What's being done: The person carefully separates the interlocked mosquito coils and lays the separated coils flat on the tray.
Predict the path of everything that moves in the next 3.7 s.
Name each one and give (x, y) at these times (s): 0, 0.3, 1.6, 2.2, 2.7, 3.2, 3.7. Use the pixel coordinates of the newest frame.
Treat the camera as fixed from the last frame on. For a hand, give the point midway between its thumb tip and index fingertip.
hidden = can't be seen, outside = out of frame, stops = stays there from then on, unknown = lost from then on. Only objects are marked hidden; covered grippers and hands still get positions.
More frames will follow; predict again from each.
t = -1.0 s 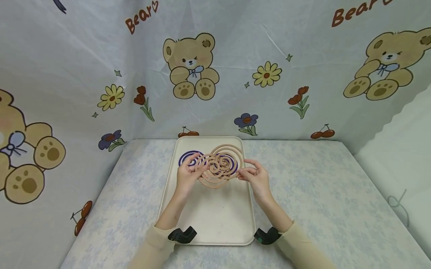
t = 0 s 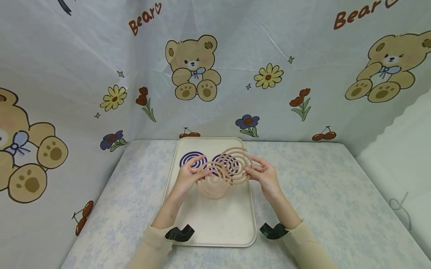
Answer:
tan mosquito coil: (214, 180) (219, 170) (209, 169) (196, 180) (191, 194) (191, 198) (191, 198)
tan mosquito coil: (236, 166) (242, 160) (241, 163) (240, 166) (239, 173) (238, 177) (232, 188)
left hand: (209, 163) (209, 162) (198, 159) (184, 169) (184, 181) (181, 179) (178, 177)
right hand: (252, 162) (256, 161) (256, 160) (256, 164) (255, 170) (253, 174) (245, 185)

